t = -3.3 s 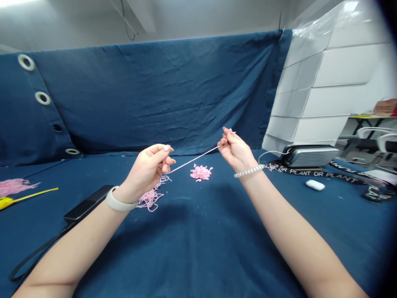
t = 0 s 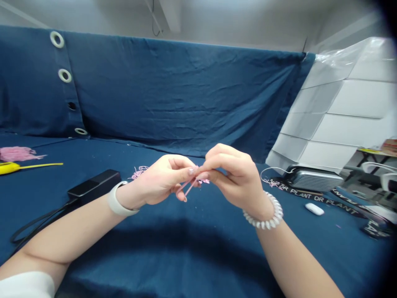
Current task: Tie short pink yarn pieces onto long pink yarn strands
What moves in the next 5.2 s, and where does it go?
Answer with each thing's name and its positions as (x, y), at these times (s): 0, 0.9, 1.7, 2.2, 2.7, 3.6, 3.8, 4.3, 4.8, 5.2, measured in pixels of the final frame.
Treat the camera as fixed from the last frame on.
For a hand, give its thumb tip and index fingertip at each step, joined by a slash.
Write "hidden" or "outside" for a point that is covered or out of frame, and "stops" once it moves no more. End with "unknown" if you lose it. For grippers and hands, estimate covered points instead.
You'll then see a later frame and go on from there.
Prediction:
pink yarn strand: (189, 185) (187, 186) (194, 176) (198, 166) (191, 154) (194, 169) (191, 176) (194, 185) (193, 176) (192, 162)
left hand: (201, 169)/(199, 180) (202, 181)/(194, 192) (197, 186)/(193, 194) (188, 177)/(184, 186) (188, 160)/(192, 159) (202, 177)/(199, 179) (198, 182)/(194, 184) (201, 190)/(198, 191) (199, 179)/(193, 180) (195, 165)/(184, 171)
right hand: (201, 173)/(201, 178) (198, 180)/(192, 186) (199, 173)/(199, 179) (209, 152)/(210, 168) (195, 155)/(193, 168) (197, 164)/(193, 169) (187, 169)/(194, 173) (193, 169)/(199, 194) (195, 166)/(204, 185) (202, 165)/(201, 177)

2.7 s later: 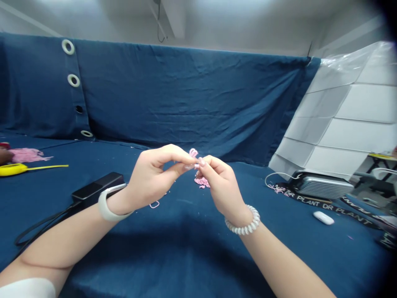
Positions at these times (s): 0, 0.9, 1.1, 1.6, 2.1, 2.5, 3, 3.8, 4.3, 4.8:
pink yarn strand: (195, 159) (199, 175) (196, 182) (198, 192) (198, 182) (196, 167) (193, 169) (199, 178) (201, 182) (200, 175)
left hand: (193, 166)/(197, 165) (207, 184)/(204, 185) (202, 188)/(198, 190) (206, 196)/(203, 198) (203, 185)/(198, 187) (200, 171)/(189, 177) (195, 167)/(185, 173) (205, 178)/(193, 180) (208, 189)/(199, 187) (194, 165)/(190, 164)
right hand: (199, 160)/(197, 173) (202, 170)/(197, 175) (191, 175)/(199, 179) (198, 175)/(204, 200) (199, 172)/(209, 192) (207, 171)/(206, 183) (203, 179)/(196, 182) (204, 186)/(192, 180) (206, 185)/(199, 191) (207, 174)/(194, 168)

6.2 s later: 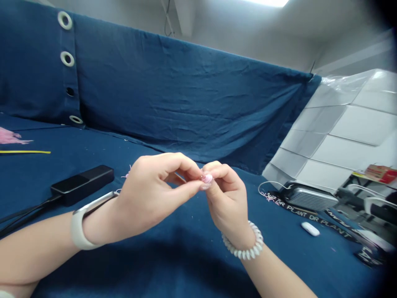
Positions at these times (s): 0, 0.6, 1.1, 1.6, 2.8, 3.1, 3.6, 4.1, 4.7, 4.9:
pink yarn strand: (207, 178) (208, 176) (207, 176) (207, 178) (200, 169) (205, 167) (207, 167) (209, 172) (201, 165) (204, 170)
left hand: (205, 181)/(202, 182) (201, 178)/(207, 176) (199, 180)/(207, 181) (200, 180)/(204, 180) (207, 170)/(200, 173) (211, 174)/(210, 168) (207, 169)/(209, 169) (208, 171)/(205, 179) (201, 163)/(195, 172) (203, 171)/(198, 176)
right hand: (204, 179)/(206, 182) (205, 175)/(205, 182) (204, 174)/(207, 180) (204, 179)/(207, 182) (202, 172)/(200, 176) (208, 168)/(205, 173) (207, 168)/(204, 176) (213, 171)/(212, 183) (222, 160)/(212, 157) (208, 179)/(207, 173)

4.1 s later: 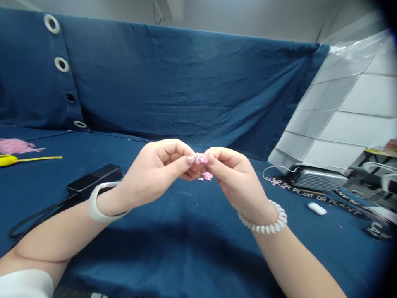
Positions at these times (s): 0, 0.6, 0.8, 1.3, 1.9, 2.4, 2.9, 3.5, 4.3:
pink yarn strand: (200, 158) (194, 153) (196, 157) (196, 164) (201, 172) (194, 153) (209, 150) (217, 140) (216, 143)
left hand: (200, 158)/(197, 165) (193, 151)/(189, 160) (195, 158)/(191, 163) (203, 169)/(199, 169) (207, 176)/(207, 163) (186, 145)/(184, 154) (189, 154)/(186, 166) (178, 132)/(183, 140) (187, 140)/(186, 135)
right hand: (204, 157)/(204, 168) (215, 147)/(206, 144) (200, 165)/(199, 160) (201, 169)/(198, 174) (203, 169)/(208, 187) (207, 158)/(211, 175) (236, 136)/(235, 152) (268, 126)/(275, 129) (267, 126)/(271, 117)

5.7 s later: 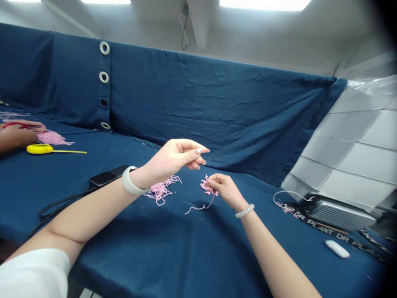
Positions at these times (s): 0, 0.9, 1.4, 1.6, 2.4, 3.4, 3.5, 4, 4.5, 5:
pink yarn strand: (203, 207) (212, 179) (208, 156) (207, 157) (205, 208) (214, 220) (213, 222) (215, 192) (203, 176) (204, 189)
left hand: (205, 152)/(208, 152) (210, 162)/(217, 170) (187, 130)/(189, 122) (184, 127)/(184, 118) (211, 163)/(210, 166) (223, 194)/(221, 193) (223, 192)/(217, 193) (209, 156)/(205, 160) (203, 146)/(198, 153) (215, 165)/(208, 170)
right hand: (205, 181)/(207, 184) (222, 169)/(222, 170) (241, 165)/(240, 167) (239, 167)/(240, 169) (233, 165)/(229, 169) (218, 189)/(217, 170) (217, 186)/(220, 169) (226, 171)/(220, 172) (213, 183)/(211, 198) (226, 179)/(229, 195)

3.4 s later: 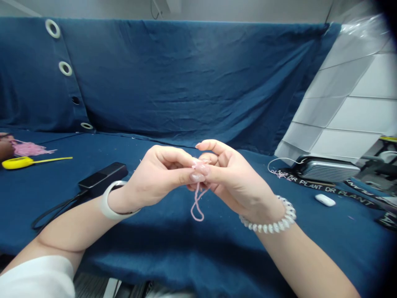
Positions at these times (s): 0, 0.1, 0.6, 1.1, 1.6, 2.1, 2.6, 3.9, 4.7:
pink yarn strand: (197, 202) (196, 204) (198, 173) (184, 159) (186, 172) (192, 192) (193, 189) (197, 172) (194, 151)
left hand: (204, 173)/(202, 173) (203, 172)/(199, 173) (184, 135)/(183, 141) (175, 124)/(173, 134) (194, 145)/(189, 152) (208, 186)/(194, 190) (207, 192)/(194, 193) (208, 172)/(200, 181) (194, 156)/(197, 158)
right hand: (196, 169)/(198, 149) (195, 166)/(201, 148) (206, 149)/(203, 151) (196, 164)/(198, 179) (208, 157)/(215, 173) (203, 181)/(203, 186) (199, 182)/(194, 172) (211, 153)/(211, 161) (200, 148)/(204, 161)

